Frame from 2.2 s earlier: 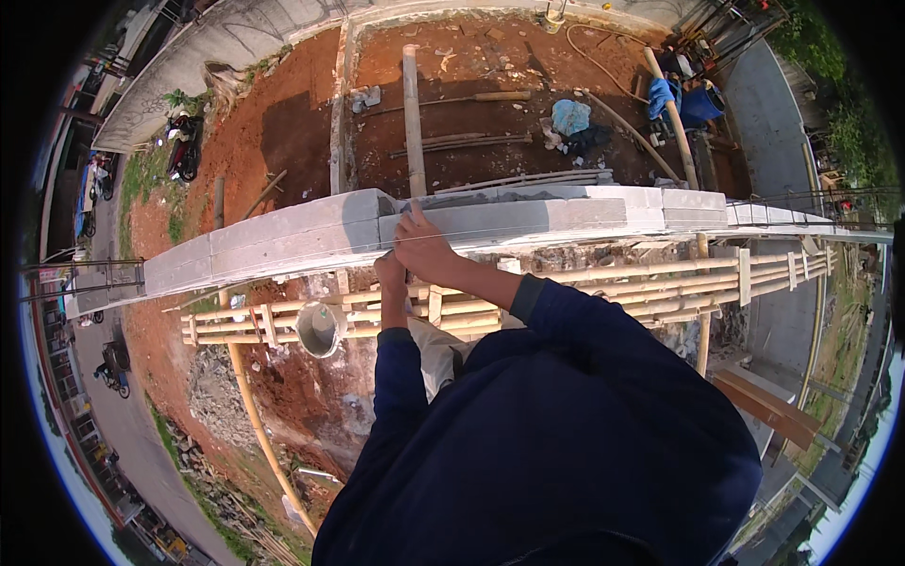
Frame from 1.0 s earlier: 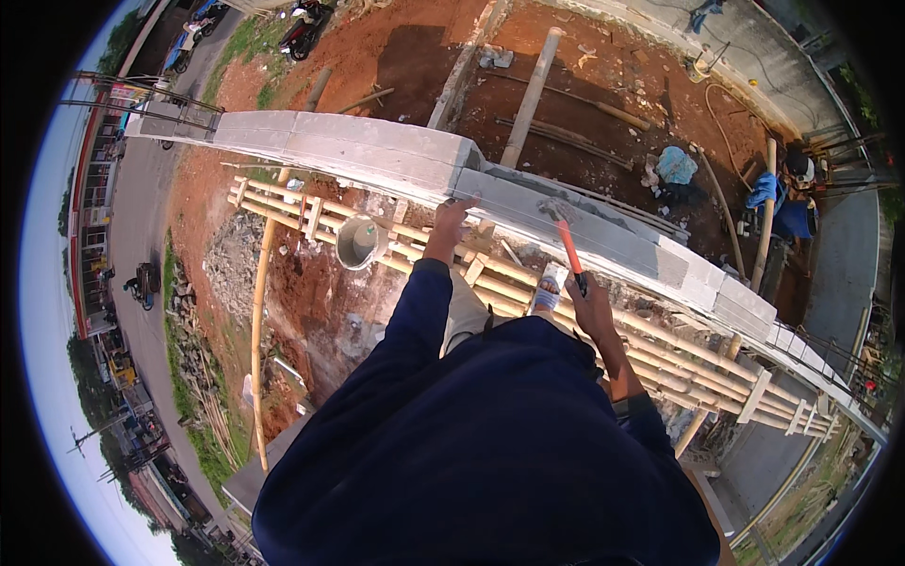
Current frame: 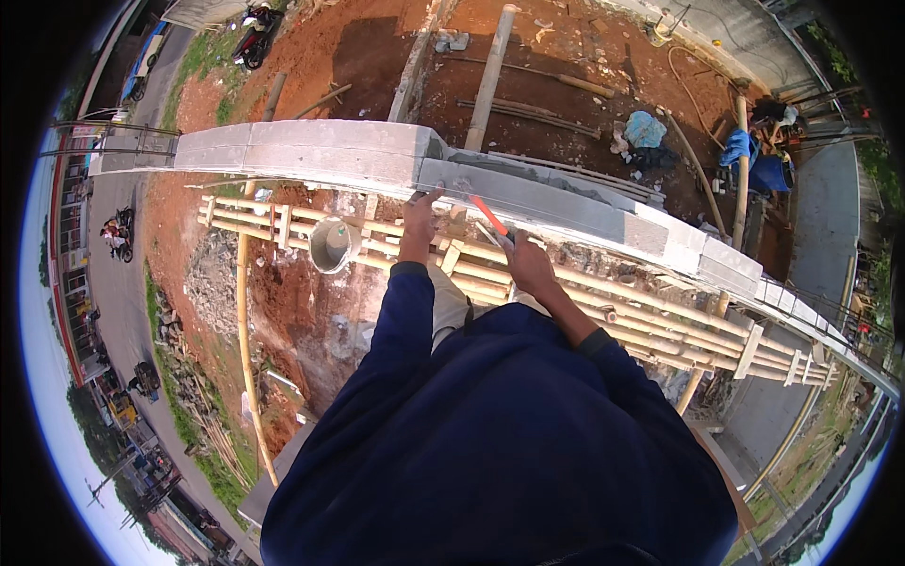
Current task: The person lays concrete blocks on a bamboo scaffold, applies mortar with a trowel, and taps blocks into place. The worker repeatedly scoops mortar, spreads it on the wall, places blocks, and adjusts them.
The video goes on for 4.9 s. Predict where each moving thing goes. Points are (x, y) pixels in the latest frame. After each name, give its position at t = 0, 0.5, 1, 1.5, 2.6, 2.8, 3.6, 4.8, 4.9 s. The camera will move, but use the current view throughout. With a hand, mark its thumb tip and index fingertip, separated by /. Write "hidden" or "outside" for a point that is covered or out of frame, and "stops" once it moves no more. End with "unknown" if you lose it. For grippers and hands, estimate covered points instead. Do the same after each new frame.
orange-handled hammer: (486, 214) (493, 211) (493, 211) (526, 226) (561, 230) (563, 232) (538, 220) (457, 188) (459, 189)
left hand: (450, 190)/(445, 185) (445, 188)/(439, 187) (448, 189)/(443, 184) (446, 186)/(439, 185) (422, 186)/(421, 181) (422, 189)/(422, 182) (429, 187)/(428, 181) (445, 188)/(442, 185) (447, 184)/(445, 184)
right hand: (508, 241)/(521, 242) (507, 240)/(521, 245) (505, 238)/(518, 242) (532, 255)/(545, 257) (551, 261)/(559, 267) (554, 260)/(561, 268) (537, 249)/(546, 255) (476, 215)/(494, 220) (475, 213)/(493, 220)

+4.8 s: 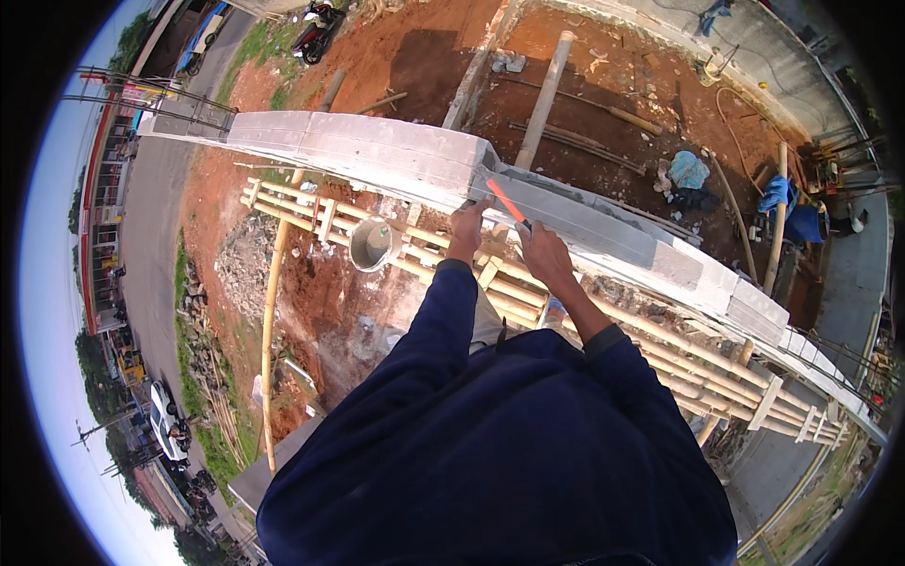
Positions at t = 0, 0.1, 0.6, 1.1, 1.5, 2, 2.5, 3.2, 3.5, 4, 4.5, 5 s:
orange-handled hammer: (503, 200) (506, 201) (663, 349) (682, 310) (688, 311) (580, 411) (567, 393) (600, 337) (591, 329) (596, 329) (596, 329) hidden
light grey concrete block: hidden hidden hidden hidden hidden hidden hidden (590, 398) (590, 398) (597, 407) (606, 411) (573, 329)
left hand: (490, 199)/(487, 197) (492, 196)/(490, 196) (469, 197)/(464, 191) (470, 196)/(466, 189) (474, 195)/(471, 190) (466, 223)/(470, 221) (492, 280)/(487, 281) (542, 352)/(553, 319) (545, 353)/(562, 323) (546, 351)/(559, 322) (547, 354)/(556, 329) (546, 368)/(587, 336)
right hand: (519, 229)/(535, 236) (518, 227)/(534, 236) (651, 366)/(644, 383) (675, 326)/(675, 340) (669, 327)/(668, 335) (570, 407)/(571, 413) (544, 398)/(540, 403) (581, 335)/(573, 338) (566, 328)/(563, 333) (599, 405)/(580, 424) (594, 424)/(599, 444) (567, 380)/(593, 357)

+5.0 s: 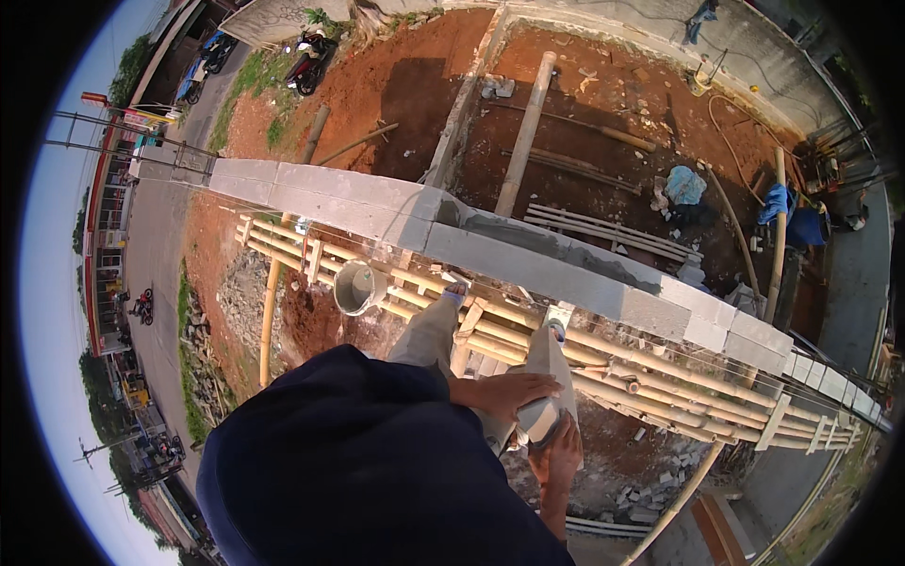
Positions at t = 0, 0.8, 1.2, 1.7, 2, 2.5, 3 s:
light grey concrete block: (544, 385) (474, 368) (496, 358) (602, 139) (606, 194) (591, 191) (555, 220)
left hand: (518, 424)/(560, 391) (357, 443)/(331, 333) (153, 395)/(128, 222) (309, 274)/(303, 273) (500, 269)/(469, 242) (529, 272)/(486, 243) (532, 278)/(482, 238)
right hand: (540, 436)/(567, 412) (518, 443)/(565, 340) (591, 465)/(636, 385) (774, 376)/(828, 101) (674, 235)/(674, 139) (639, 223)/(647, 157) (596, 251)/(600, 202)

